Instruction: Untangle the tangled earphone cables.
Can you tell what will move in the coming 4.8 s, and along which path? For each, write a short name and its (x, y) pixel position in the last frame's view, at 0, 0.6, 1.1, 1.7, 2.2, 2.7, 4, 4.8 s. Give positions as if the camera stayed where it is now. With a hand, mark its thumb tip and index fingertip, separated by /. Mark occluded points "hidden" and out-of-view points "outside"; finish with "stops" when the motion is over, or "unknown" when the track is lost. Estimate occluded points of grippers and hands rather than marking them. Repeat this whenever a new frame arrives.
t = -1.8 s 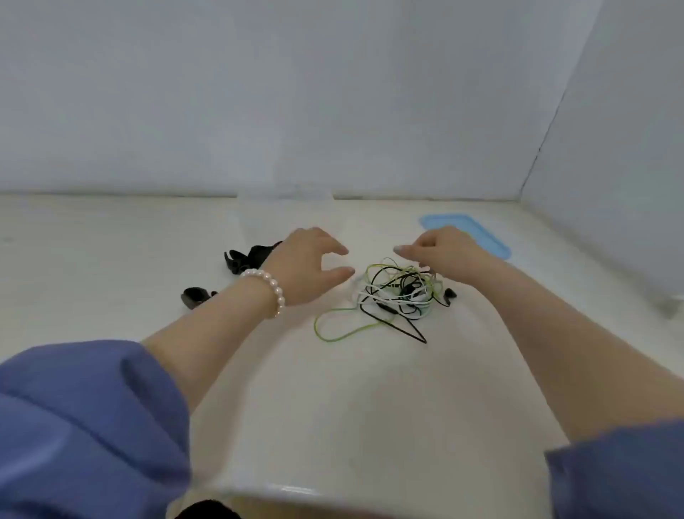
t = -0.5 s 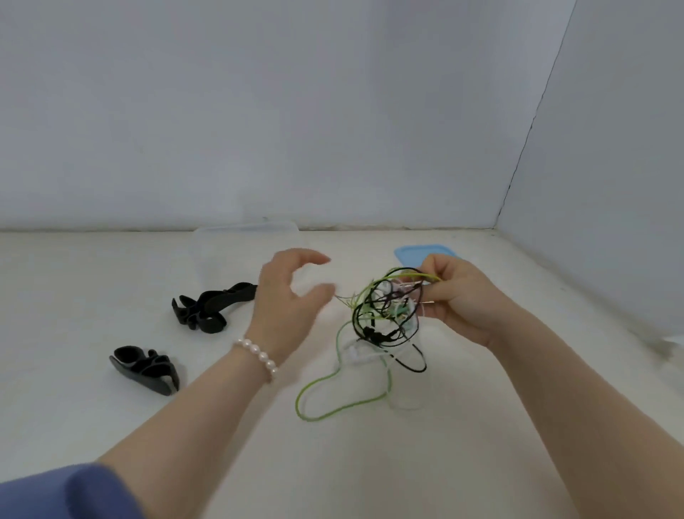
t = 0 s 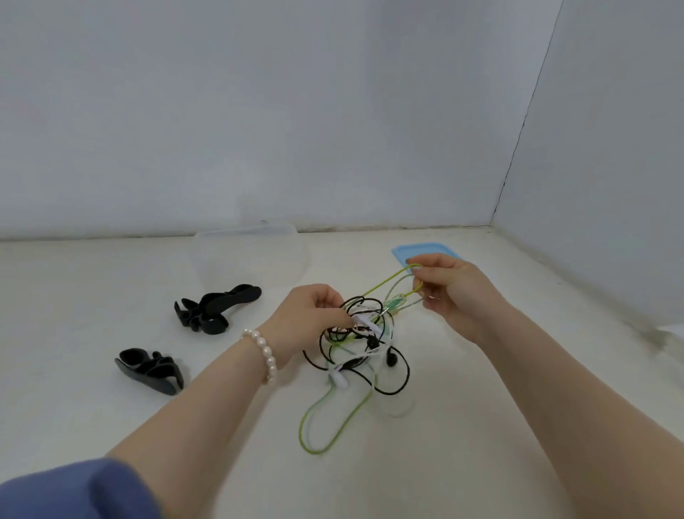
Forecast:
green earphones: (372, 326) (362, 327) (368, 325) (361, 326) (375, 310) (374, 331) (391, 274) (419, 280)
black earphones: (358, 342) (320, 341) (336, 363) (355, 373) (375, 331) (380, 338) (366, 301) (315, 380)
white earphones: (361, 348) (338, 346) (358, 375) (367, 386) (369, 346) (378, 360) (377, 309) (312, 393)
left hand: (361, 323)/(344, 314) (318, 297)/(314, 292) (339, 292)/(319, 308) (295, 299)/(293, 307) (286, 258)/(259, 274) (314, 260)/(303, 270) (307, 223)/(319, 230) (347, 370)/(341, 355)
right hand: (409, 273)/(406, 266) (416, 308)/(408, 282) (435, 279)/(433, 264) (461, 253)/(459, 252) (445, 271)/(457, 268) (422, 302)/(406, 246) (393, 225)/(398, 248) (568, 199)/(594, 202)

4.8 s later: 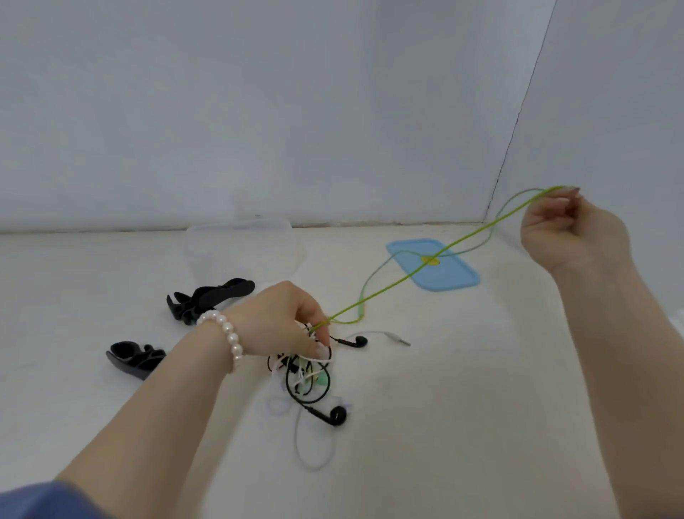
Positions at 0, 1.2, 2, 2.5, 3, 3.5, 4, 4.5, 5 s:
green earphones: (411, 274) (430, 306) (450, 283) (429, 295) (459, 289) (425, 295) (428, 295) (426, 293) (426, 331)
black earphones: (308, 372) (306, 370) (294, 385) (340, 354) (351, 277) (347, 327) (346, 347) (316, 342) (328, 329)
white earphones: (305, 385) (299, 385) (289, 388) (329, 355) (341, 286) (365, 341) (364, 335) (327, 342) (343, 328)
left hand: (339, 362)/(333, 348) (339, 318)/(328, 315) (308, 337)/(316, 294) (320, 342)/(335, 331) (247, 289)/(262, 265) (328, 278)/(311, 279) (351, 321)/(342, 316) (323, 303)/(319, 306) (328, 276)/(333, 286)
right hand: (558, 195)/(583, 198) (432, 255)/(439, 270) (320, 340)/(309, 321) (446, 194)/(435, 197) (533, 193)/(542, 202) (436, 222)/(473, 231) (440, 206)/(468, 218) (437, 221)/(435, 230) (322, 286)/(330, 284)

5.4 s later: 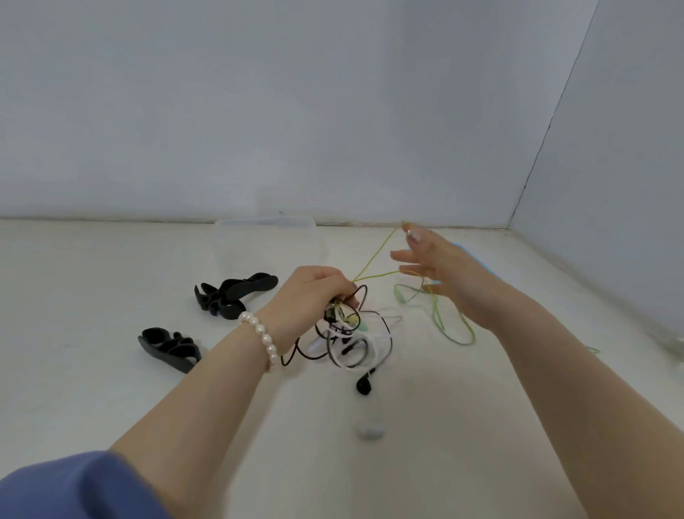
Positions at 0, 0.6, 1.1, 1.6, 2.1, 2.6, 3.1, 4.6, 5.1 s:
green earphones: (427, 294) (438, 312) (430, 317) (426, 316) (423, 316) (426, 320) (425, 320) (432, 314) (439, 342)
black earphones: (344, 334) (317, 362) (327, 361) (349, 317) (357, 335) (366, 356) (357, 349) (329, 359) (316, 338)
white earphones: (353, 345) (314, 378) (321, 388) (339, 354) (338, 357) (337, 369) (330, 364) (308, 379) (290, 364)
left hand: (352, 285)/(348, 302) (358, 302)/(346, 325) (362, 339)/(359, 321) (335, 312)/(362, 257) (348, 303)/(351, 296) (378, 313)/(376, 298) (367, 310)/(368, 305) (347, 323)/(349, 329) (313, 287)/(302, 297)
right hand: (400, 229)/(392, 226) (404, 261)/(429, 291) (379, 300)/(381, 301) (413, 250)/(416, 255) (409, 252)/(414, 255) (400, 262)/(416, 261) (385, 270)/(398, 273) (420, 252)/(428, 256) (434, 349)/(437, 327)

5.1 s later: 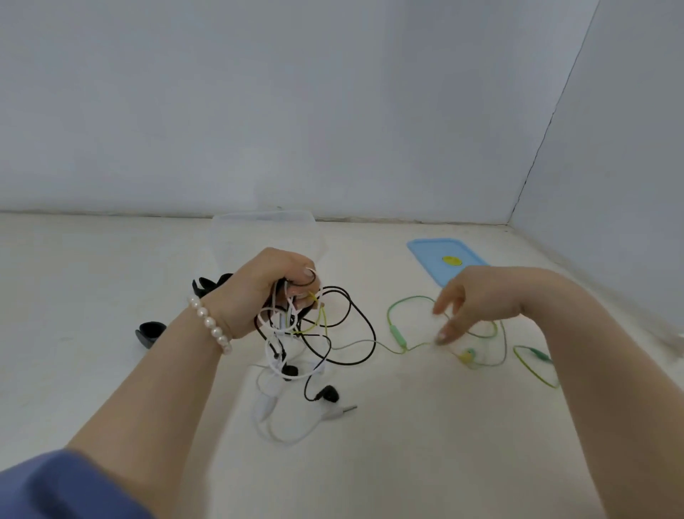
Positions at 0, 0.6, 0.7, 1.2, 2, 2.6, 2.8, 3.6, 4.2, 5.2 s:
green earphones: (438, 337) (468, 320) (459, 311) (450, 314) (465, 323) (454, 362) (453, 360) (454, 356) (447, 352) (450, 351)
black earphones: (315, 332) (307, 327) (320, 338) (340, 324) (322, 332) (338, 343) (343, 331) (344, 325) (360, 311) (338, 312)
white earphones: (289, 358) (291, 359) (293, 365) (329, 356) (315, 353) (320, 361) (322, 357) (330, 346) (345, 339) (317, 332)
left hand: (312, 281)/(301, 291) (320, 264)/(295, 299) (317, 291)/(302, 314) (340, 265)/(326, 240) (336, 290)/(334, 281) (355, 299)/(364, 266) (353, 292)/(357, 251) (355, 289)/(350, 258) (349, 290)/(356, 296) (332, 267)/(332, 242)
right hand: (434, 344)/(436, 322) (420, 241)/(421, 269) (456, 204)/(445, 229) (432, 223)/(402, 206) (465, 245)/(453, 255) (338, 300)/(355, 306) (361, 290)/(359, 292) (371, 264)/(378, 274) (385, 263)/(391, 272) (400, 248)/(402, 256)

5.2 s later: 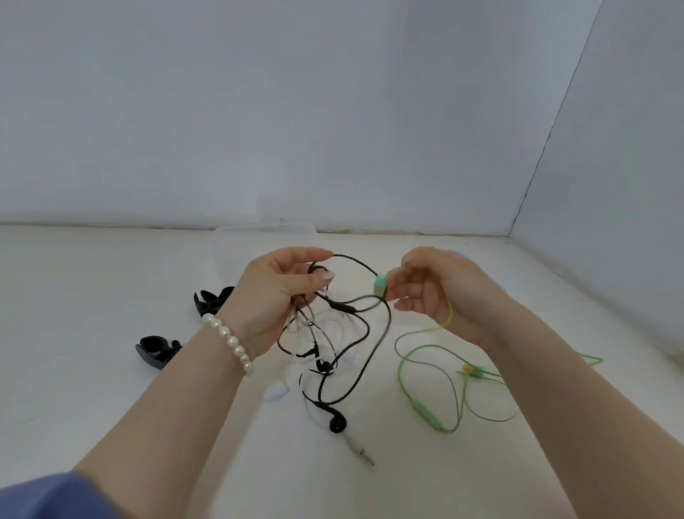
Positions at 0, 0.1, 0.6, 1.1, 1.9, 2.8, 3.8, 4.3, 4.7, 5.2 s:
green earphones: (454, 369) (461, 368) (474, 375) (470, 383) (526, 378) (582, 372) stops
black earphones: (340, 326) (321, 339) (311, 345) (326, 310) (320, 331) (322, 299) (374, 328) (304, 329) (309, 349) (313, 341)
white earphones: (318, 348) (307, 356) (293, 363) (321, 332) (300, 349) (320, 331) (408, 301) (380, 322) (375, 349) (361, 346)
left hand: (334, 281)/(334, 257) (315, 289)/(322, 271) (310, 306)/(314, 290) (311, 263)/(326, 250) (311, 285)/(324, 276) (300, 264)/(309, 248) (381, 334)/(385, 325) (291, 247)/(293, 263) (329, 243)/(320, 282) (307, 269)/(280, 240)
right hand: (402, 262)/(404, 270) (433, 241)/(438, 249) (453, 323)/(460, 330) (338, 328)/(343, 290) (495, 353)/(476, 353) (317, 345)/(327, 310) (431, 221)/(419, 221) (448, 261)/(437, 275) (368, 293)/(355, 255) (356, 316)/(344, 321)

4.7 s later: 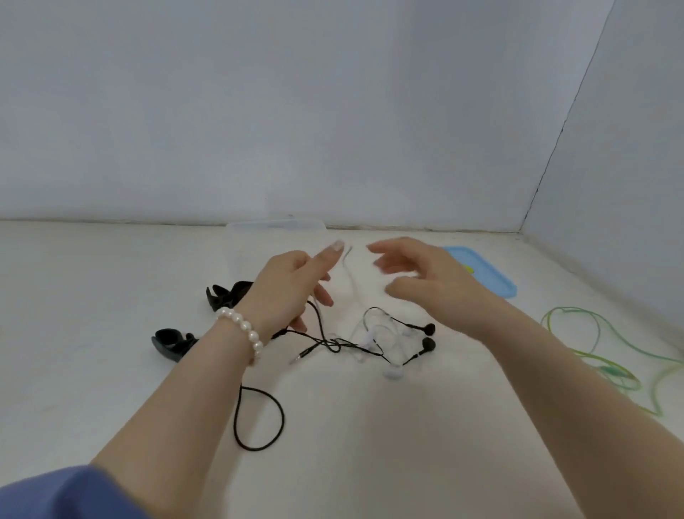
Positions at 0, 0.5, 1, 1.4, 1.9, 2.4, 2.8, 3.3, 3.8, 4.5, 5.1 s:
black earphones: (321, 342) (324, 334) (377, 299) (356, 275) (318, 282) (325, 285) (333, 263) (323, 260) (324, 275) (328, 314) (323, 333)
white earphones: (387, 342) (372, 341) (409, 342) (437, 347) (466, 323) (449, 337) (365, 323) (334, 357) (353, 312) (455, 343) (463, 362)
left hand: (341, 238)/(332, 277) (318, 263)/(292, 235) (355, 283)/(366, 290) (297, 238)/(313, 256) (238, 238)/(225, 251) (259, 226)/(258, 248) (296, 235)/(298, 254) (304, 238)/(306, 258) (283, 226)/(279, 243) (283, 273)/(272, 297) (301, 273)/(308, 283)
right hand: (379, 287)/(367, 250) (367, 311)/(355, 316) (394, 282)/(404, 294) (434, 295)/(441, 303) (483, 262)/(503, 269) (436, 301)/(437, 281) (364, 278)/(366, 273) (319, 307)/(334, 334) (361, 295)/(352, 298) (435, 295)/(476, 351) (468, 371)/(513, 372)

